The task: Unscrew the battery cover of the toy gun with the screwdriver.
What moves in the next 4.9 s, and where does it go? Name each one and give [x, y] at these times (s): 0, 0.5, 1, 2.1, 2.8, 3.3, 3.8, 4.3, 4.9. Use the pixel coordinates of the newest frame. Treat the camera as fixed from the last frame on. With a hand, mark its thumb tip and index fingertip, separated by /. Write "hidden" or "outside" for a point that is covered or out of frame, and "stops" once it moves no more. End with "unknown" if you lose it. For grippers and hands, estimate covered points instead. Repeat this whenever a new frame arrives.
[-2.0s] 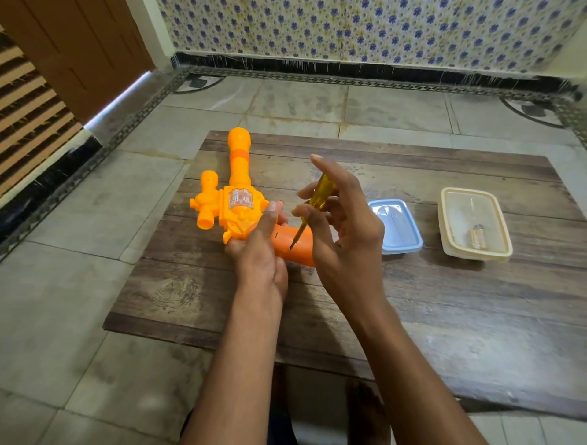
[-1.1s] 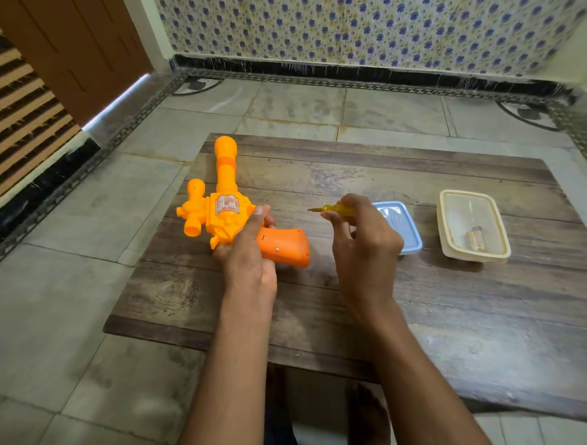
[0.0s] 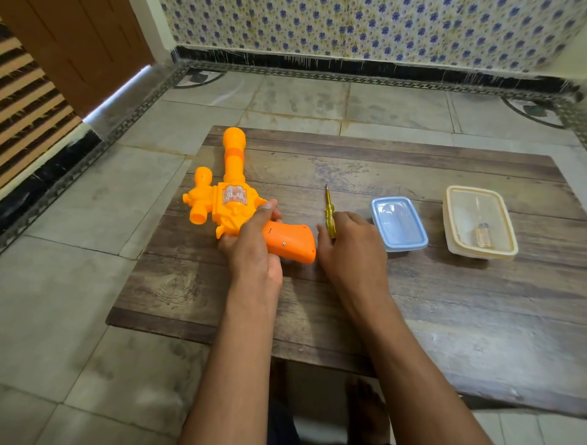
orange toy gun: [235, 201] [257, 176] [297, 159] [251, 181] [234, 199] [234, 200] [234, 206] [239, 201] [241, 199]
left hand: [276, 207]/[261, 206] [299, 194]/[261, 168] [329, 204]/[279, 157] [282, 190]/[269, 179] [266, 219]/[264, 204] [267, 218]/[262, 203] [269, 219]/[265, 209] [285, 214]/[277, 206] [282, 208]/[280, 203]
right hand: [323, 222]/[334, 228] [307, 220]/[289, 227] [312, 230]/[298, 221] [324, 242]/[325, 230] [363, 300]/[372, 292] [365, 287]/[371, 294] [344, 261]/[347, 257] [296, 259]/[295, 235] [299, 253]/[294, 231]

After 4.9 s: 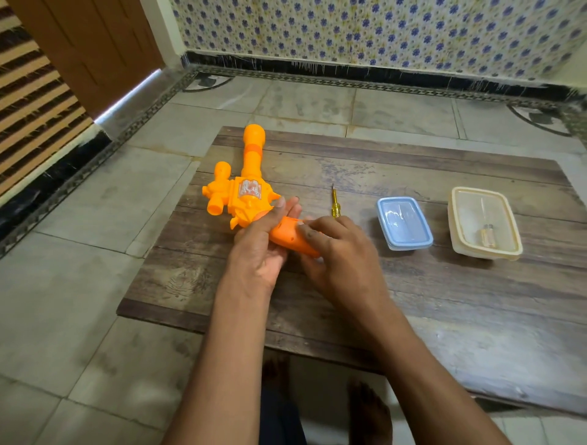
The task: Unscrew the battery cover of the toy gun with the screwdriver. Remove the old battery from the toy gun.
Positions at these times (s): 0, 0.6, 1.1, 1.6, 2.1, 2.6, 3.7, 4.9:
orange toy gun: [249, 195] [247, 194] [260, 198] [261, 198] [259, 198] [257, 193] stops
yellow screwdriver: [335, 204] [335, 204] [335, 204] [335, 204] [335, 204] [335, 204] [319, 214] [291, 213]
orange battery cover: [295, 234] [337, 232] [417, 286] [417, 304] [416, 292] stops
AA battery: hidden [293, 227] [307, 229] [307, 231] [305, 232] [300, 234] [296, 235] [292, 234]
AA battery: hidden [290, 234] [304, 235] [304, 236] [302, 239] [296, 241] [292, 241] [289, 241]
left hand: [289, 205]/[288, 200] [286, 205]/[285, 200] [305, 210]/[298, 204] [305, 212]/[300, 206] [300, 211]/[294, 205] [283, 203]/[284, 196] [268, 198]/[279, 195] [270, 202]/[282, 199]
right hand: [306, 248]/[301, 227] [343, 235]/[343, 231] [418, 290]/[427, 291] [416, 317]/[425, 313] [403, 283]/[418, 284] [342, 235]/[338, 225] [355, 217]/[339, 193] [304, 211]/[301, 193]

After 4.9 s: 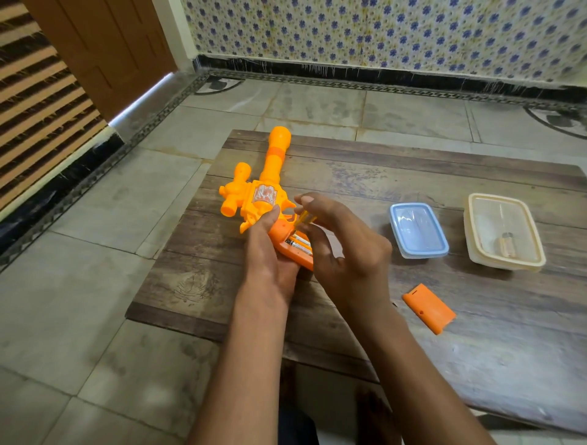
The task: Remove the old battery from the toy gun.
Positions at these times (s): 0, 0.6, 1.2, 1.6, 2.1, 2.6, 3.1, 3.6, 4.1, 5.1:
yellow screwdriver: [303, 220] [285, 184] [292, 175] [316, 194] [308, 192] [297, 202] [295, 195] [290, 189] [289, 184] [306, 178]
AA battery: [302, 240] [307, 243] [307, 241] [309, 241] [309, 243] [305, 241] [310, 244] [314, 246] [311, 246] [309, 245]
AA battery: [299, 248] [304, 250] [305, 249] [305, 249] [305, 250] [303, 248] [307, 251] [311, 253] [308, 254] [306, 252]
left hand: [280, 208]/[292, 205] [269, 203]/[284, 203] [272, 202]/[285, 202] [272, 203]/[287, 205] [273, 203]/[288, 205] [276, 205]/[290, 202] [270, 204]/[293, 201] [263, 203]/[291, 200] [260, 203]/[288, 201] [257, 204]/[291, 206]
right hand: [315, 218]/[313, 200] [283, 176]/[293, 150] [289, 166]/[295, 126] [332, 186]/[335, 155] [321, 187]/[318, 154] [313, 191]/[301, 163] [300, 184]/[296, 152] [293, 176]/[284, 138] [291, 171]/[286, 132] [312, 187]/[292, 169]

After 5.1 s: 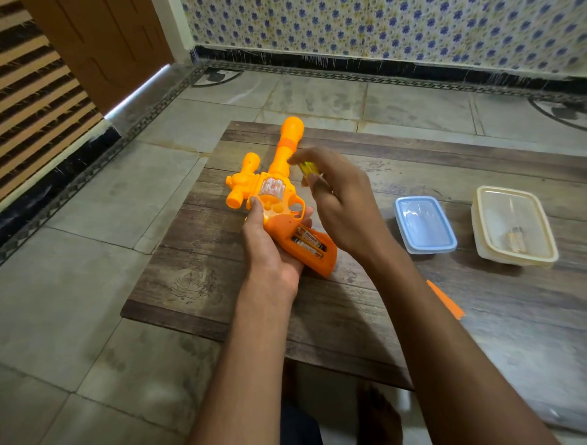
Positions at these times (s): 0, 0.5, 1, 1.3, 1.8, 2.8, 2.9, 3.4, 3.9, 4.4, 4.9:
yellow screwdriver: [309, 170] [338, 209] [321, 208] [364, 194] [359, 201] [354, 202] [354, 205] [341, 179] [340, 204] stops
AA battery: [312, 239] [318, 229] hidden hidden hidden hidden hidden hidden hidden hidden hidden
right hand: [315, 179]/[294, 160] [313, 226]/[318, 190] [306, 222]/[306, 181] [336, 200]/[350, 173] [371, 222]/[366, 210] [353, 222]/[356, 215] [350, 221]/[356, 215] [327, 179]/[322, 179] [338, 185]/[336, 177] [345, 193]/[344, 166] [351, 195]/[341, 166]

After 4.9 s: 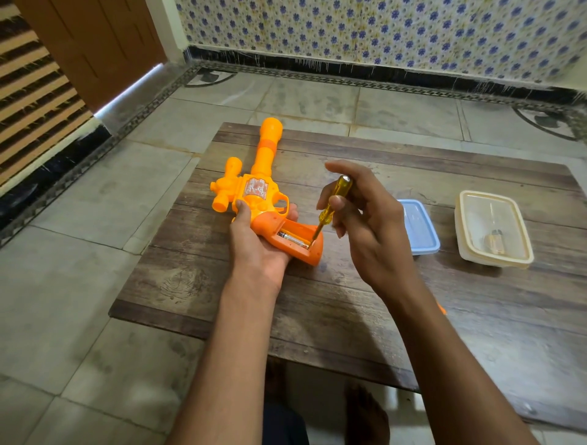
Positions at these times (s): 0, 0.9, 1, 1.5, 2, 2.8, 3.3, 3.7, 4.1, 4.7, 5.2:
orange toy gun: [257, 194] [252, 196] [252, 197] [253, 194] [252, 195] [247, 193] [246, 194] [245, 194] [251, 190] [249, 191] [249, 186]
yellow screwdriver: [330, 208] [354, 213] [355, 213] [349, 212] [345, 216] [345, 189] [313, 181] [293, 168] [298, 167] stops
AA battery: [294, 239] [290, 236] [291, 236] [293, 236] [291, 237] [284, 242] [280, 239] [277, 238] [276, 233] [310, 213] [335, 229]
left hand: [245, 197]/[274, 199] [240, 202]/[270, 203] [240, 202]/[270, 204] [243, 200]/[273, 201] [242, 199]/[270, 202] [234, 198]/[262, 199] [231, 201]/[266, 203] [229, 200]/[263, 202] [237, 195]/[270, 198] [237, 195]/[268, 197] [241, 190]/[265, 191]
right hand: [338, 198]/[329, 169] [374, 199]/[375, 189] [377, 198]/[379, 188] [366, 193]/[366, 176] [366, 198]/[367, 185] [347, 192]/[350, 189] [320, 189]/[322, 185] [306, 189]/[299, 175] [297, 246]/[292, 242] [324, 226]/[322, 222] [358, 236]/[350, 239]

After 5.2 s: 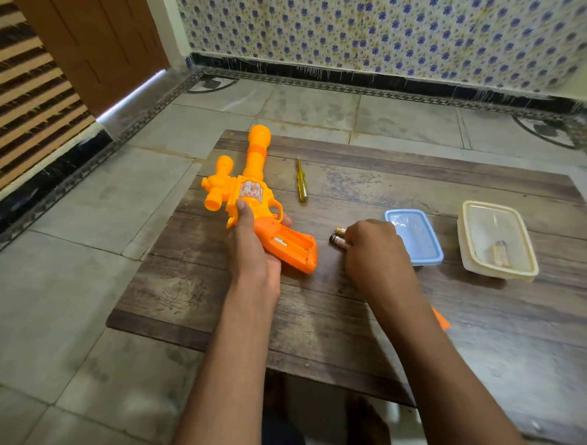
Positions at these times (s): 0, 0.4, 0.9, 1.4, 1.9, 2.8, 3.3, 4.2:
orange toy gun: [251, 195] [251, 195] [253, 186] [305, 152] [345, 179] [336, 167] [292, 151] [246, 187]
AA battery: [339, 241] [342, 240] [353, 232] [364, 223] [364, 223] [364, 223] [364, 223] hidden
AA battery: [281, 242] [289, 247] [290, 243] hidden hidden hidden [317, 232] [337, 228]
left hand: [243, 198]/[266, 199] [241, 200]/[260, 200] [247, 194]/[256, 190] [323, 192]/[293, 178] [350, 228]/[326, 182] [353, 220]/[317, 177] [313, 187]/[279, 168] [244, 195]/[254, 192]
right hand: [361, 246]/[353, 249] [367, 242]/[361, 247] [322, 221]/[323, 242] [305, 233]/[287, 231] [323, 211]/[297, 208] [309, 221]/[290, 210] [315, 232]/[311, 228] [356, 246]/[350, 245]

